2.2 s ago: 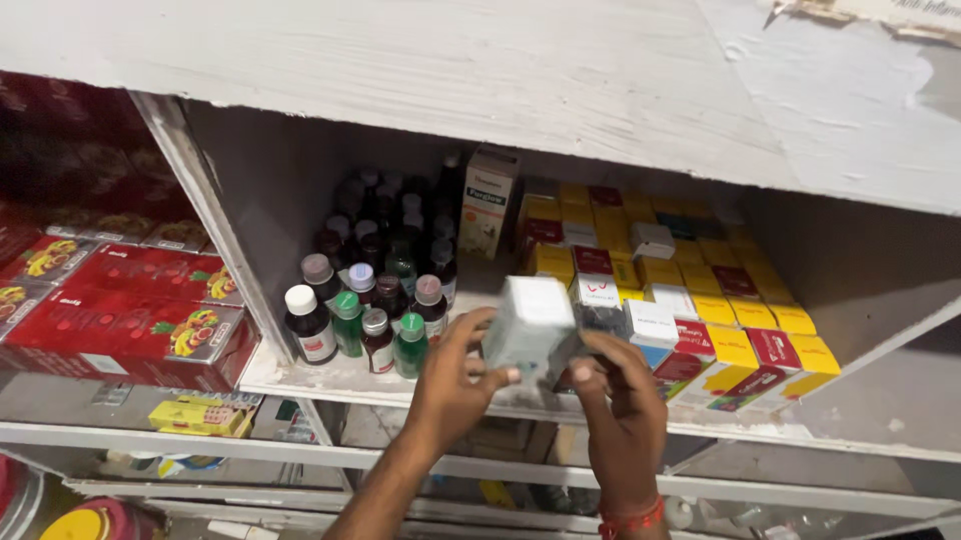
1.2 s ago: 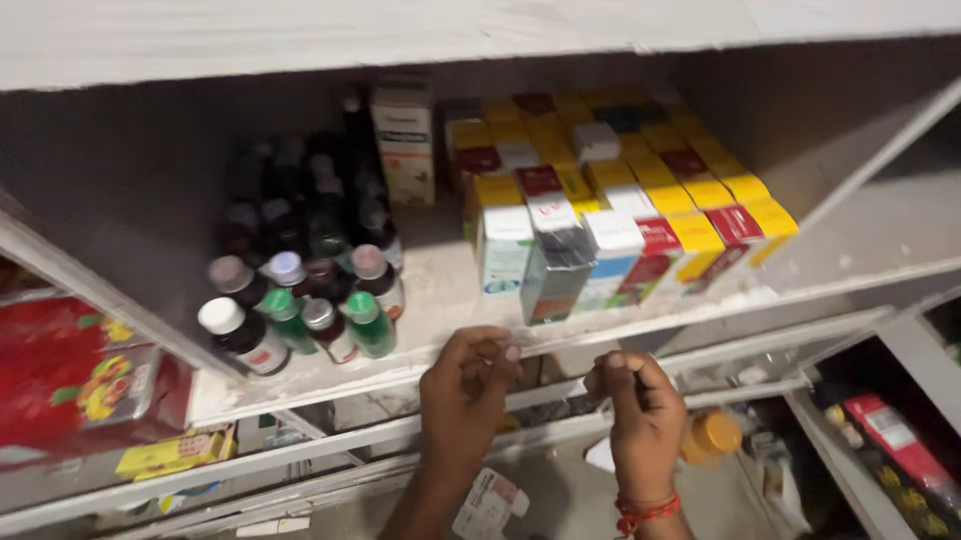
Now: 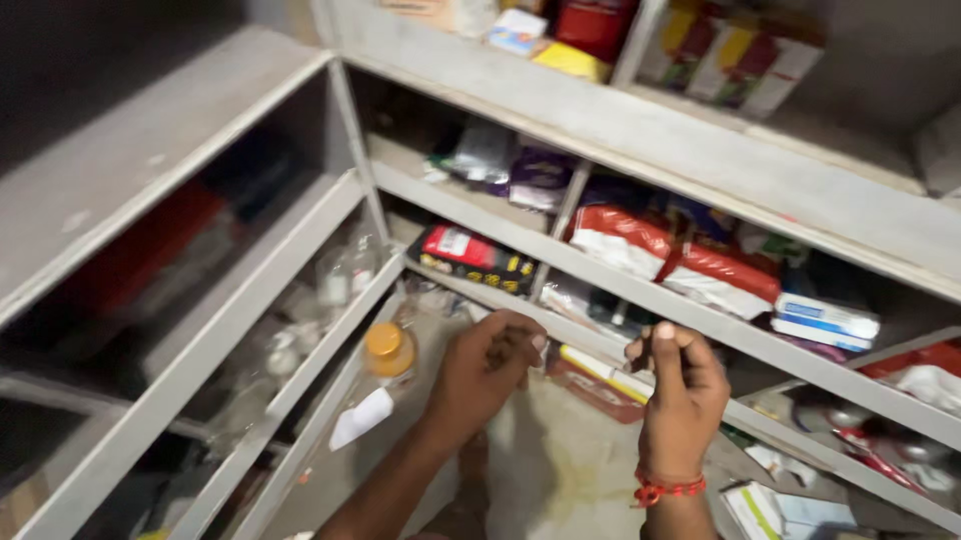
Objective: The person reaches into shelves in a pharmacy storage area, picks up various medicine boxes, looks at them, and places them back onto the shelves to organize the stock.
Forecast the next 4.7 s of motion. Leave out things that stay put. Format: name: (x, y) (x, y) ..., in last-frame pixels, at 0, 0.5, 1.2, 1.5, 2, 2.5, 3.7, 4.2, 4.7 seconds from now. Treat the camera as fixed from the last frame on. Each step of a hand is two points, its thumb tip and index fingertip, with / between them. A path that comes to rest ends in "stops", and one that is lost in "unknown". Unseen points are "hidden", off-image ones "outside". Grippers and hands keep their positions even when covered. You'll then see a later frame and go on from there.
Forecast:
red and green Cufzero-D syrup box: (781, 72) (781, 72) (820, 44) (774, 59) (721, 58) (768, 91) (588, 272) outside outside
red and green Cufzero-D syrup box: (749, 66) (749, 66) (749, 66) (749, 66) (745, 78) (709, 55) (536, 194) (219, 469) outside
yellow and white medicine box: (719, 57) (719, 57) (719, 57) (719, 57) (719, 57) (746, 47) (579, 215) (331, 402) outside
left hand: (537, 348)/(539, 336) (732, 103)/(730, 104) (787, 7)/(780, 8) (854, 31)/outside (803, 29)/outside (837, 61)/outside (630, 235)/(589, 208) outside unknown
right hand: (664, 330)/(645, 338) (889, 88)/(884, 91) (850, 23)/outside (838, 22)/outside (798, 35)/(811, 16) outside (687, 130)/(689, 85) outside/(226, 441) outside

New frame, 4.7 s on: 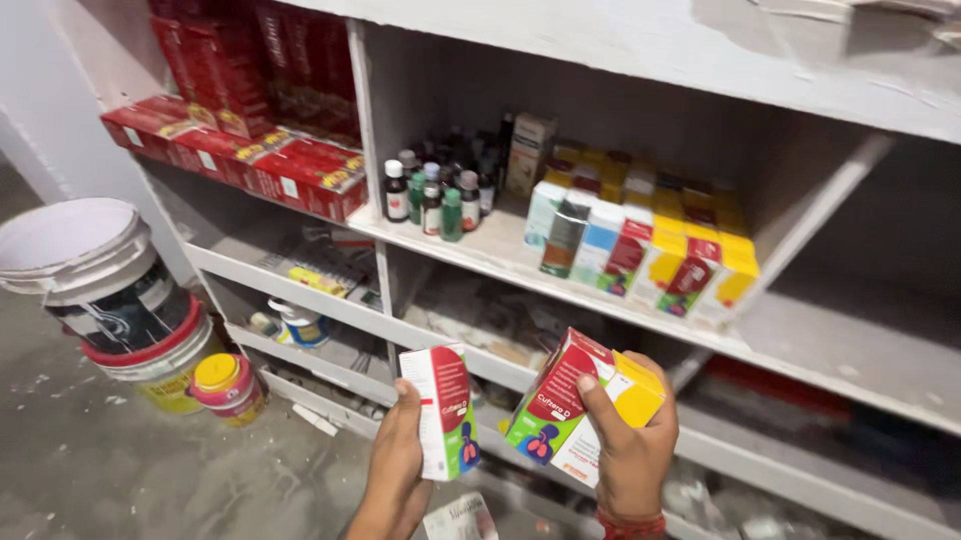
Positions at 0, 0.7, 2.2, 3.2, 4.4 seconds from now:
red and green Cufzero-D syrup box: (440, 413) (533, 214) (553, 174) (509, 103) (509, 103)
red and green Cufzero-D syrup box: (559, 397) (573, 238) (524, 174) (514, 171) (536, 198)
yellow and white medicine box: (616, 413) (616, 252) (556, 196) (549, 167) (535, 186)
left hand: (400, 382)/(447, 381) (532, 223)/(522, 191) (537, 195)/(536, 185) (520, 186)/(526, 141) (520, 213)/(517, 190)
right hand: (588, 381)/(620, 353) (598, 232)/(627, 222) (539, 183)/(569, 171) (551, 149)/(573, 145) (521, 209)/(550, 174)

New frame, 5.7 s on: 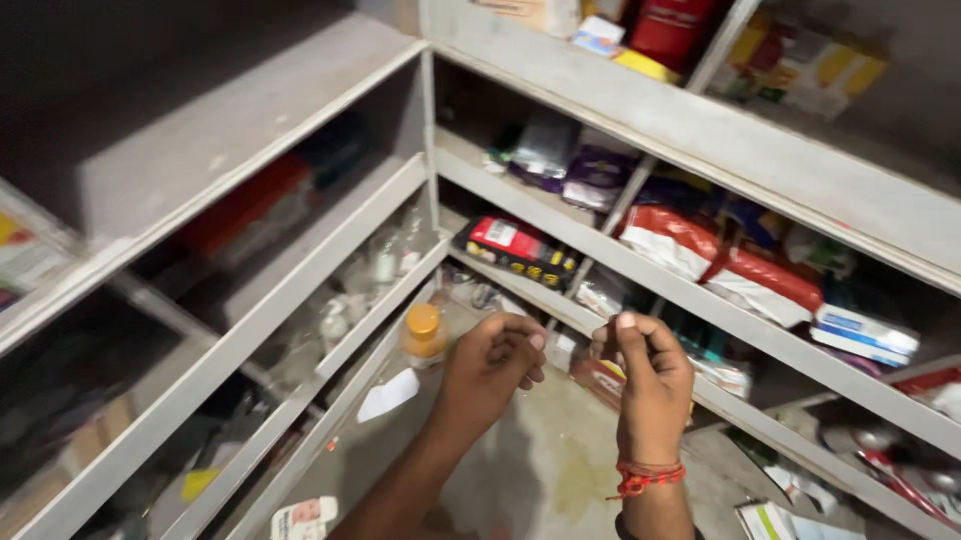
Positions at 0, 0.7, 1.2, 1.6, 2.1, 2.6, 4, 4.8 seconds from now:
red and green Cufzero-D syrup box: (761, 63) (761, 63) (783, 48) (790, 48) (784, 36) (833, 75) (809, 92) (337, 473)
yellow and white medicine box: (733, 57) (733, 57) (733, 57) (733, 57) (762, 24) (755, 64) (687, 110) (319, 338)
yellow and white medicine box: hidden (845, 62) (845, 62) (845, 62) (845, 62) (845, 62) (815, 109) (387, 336)
left hand: (538, 343)/(537, 335) (796, 90)/(794, 87) (839, 33)/(833, 33) (852, 22)/(833, 6) (882, 3)/outside (877, 62)/(868, 11) (832, 124)/(799, 97) (395, 520)/(313, 431)
right hand: (627, 321)/(611, 326) (903, 67)/(895, 68) (804, 45)/outside (835, 18)/(843, 2) outside outside (921, 12)/outside (358, 368)/(337, 307)

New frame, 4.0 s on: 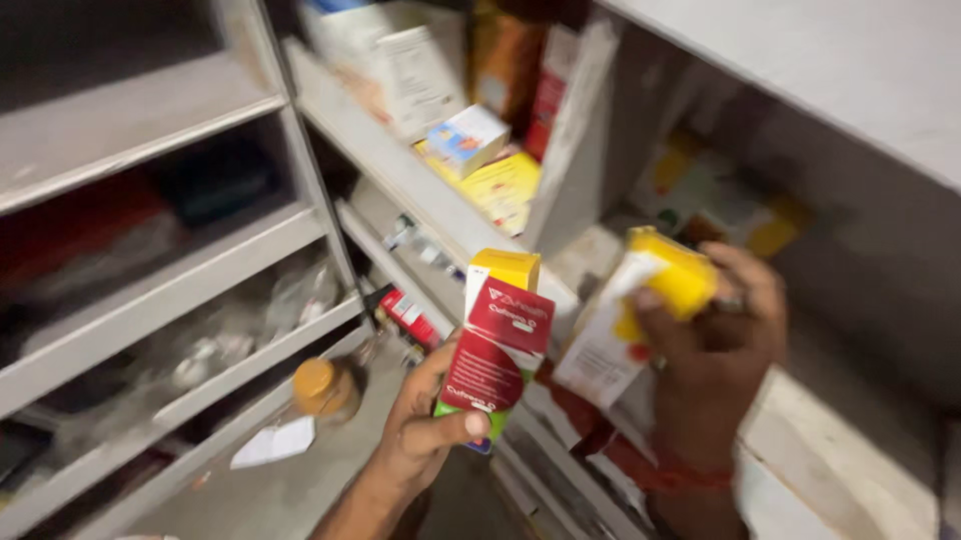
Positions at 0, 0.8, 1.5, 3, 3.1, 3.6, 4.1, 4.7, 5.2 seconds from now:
red and green Cufzero-D syrup box: (493, 360) outside hidden hidden hidden hidden hidden hidden hidden
yellow and white medicine box: (503, 273) outside outside outside outside hidden outside hidden hidden
yellow and white medicine box: (634, 318) outside outside outside outside outside outside outside outside
left hand: (477, 427)/(502, 352) outside outside outside outside outside outside outside outside
right hand: (642, 301)/(711, 253) outside outside outside outside outside outside outside unknown

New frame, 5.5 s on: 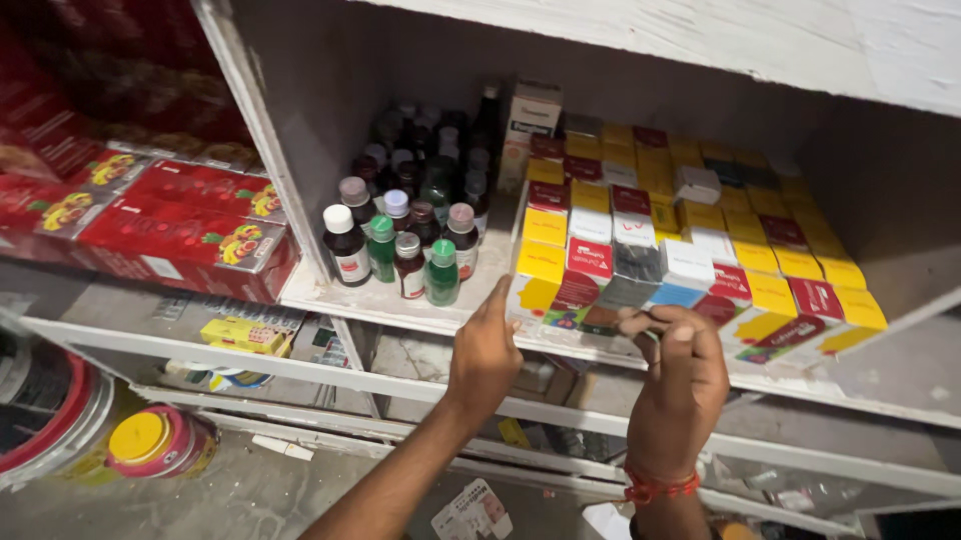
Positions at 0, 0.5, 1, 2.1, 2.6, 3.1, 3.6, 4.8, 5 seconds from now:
left hand: (511, 324)/(503, 276) (538, 364)/(529, 337) outside unknown
right hand: (685, 329)/(656, 315) (668, 444)/(652, 440) outside unknown

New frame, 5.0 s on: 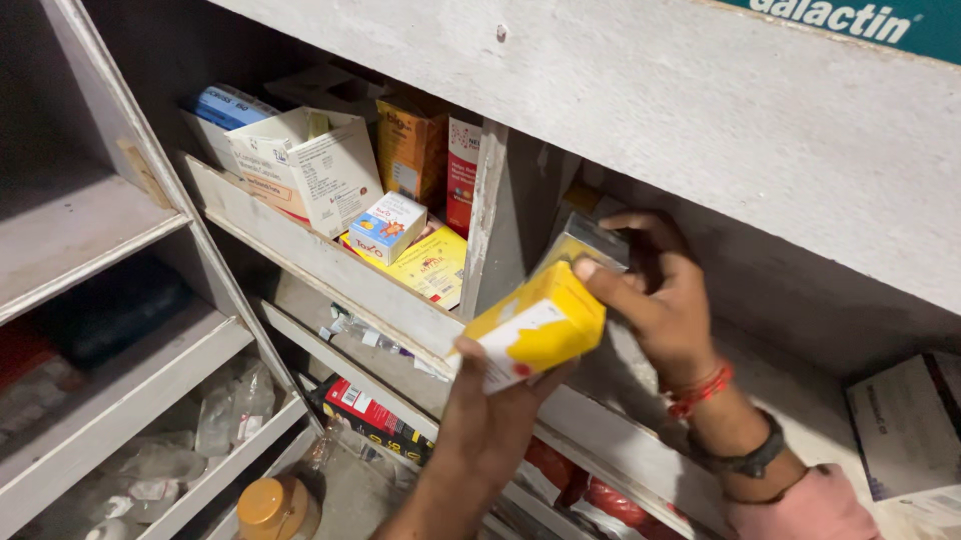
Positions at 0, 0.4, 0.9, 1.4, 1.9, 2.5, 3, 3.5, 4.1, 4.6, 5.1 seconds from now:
yellow and white medicine box: (530, 328) (476, 343) (449, 353) (431, 367) (417, 387) (388, 461) outside hidden hidden hidden hidden
silver Lactomed box: (583, 258) (512, 274) (487, 283) (472, 297) (462, 316) (449, 374) outside outside hidden hidden hidden
pair of boxes, one yellow-white and one green-white: (590, 228) (591, 235) (594, 244) (605, 256) (603, 266) (632, 393) (378, 516) outside outside outside outside
left hand: (463, 348)/(528, 305) (392, 355)/(470, 304) (369, 359)/(440, 315) (352, 376)/(425, 333) (337, 395)/(417, 351) (289, 476)/(395, 420) outside unknown
right hand: (589, 269)/(600, 229) (614, 226)/(619, 204) (597, 255)/(616, 216) (583, 232)/(606, 206) (583, 245)/(614, 213) (599, 394)/(661, 370) outside unknown

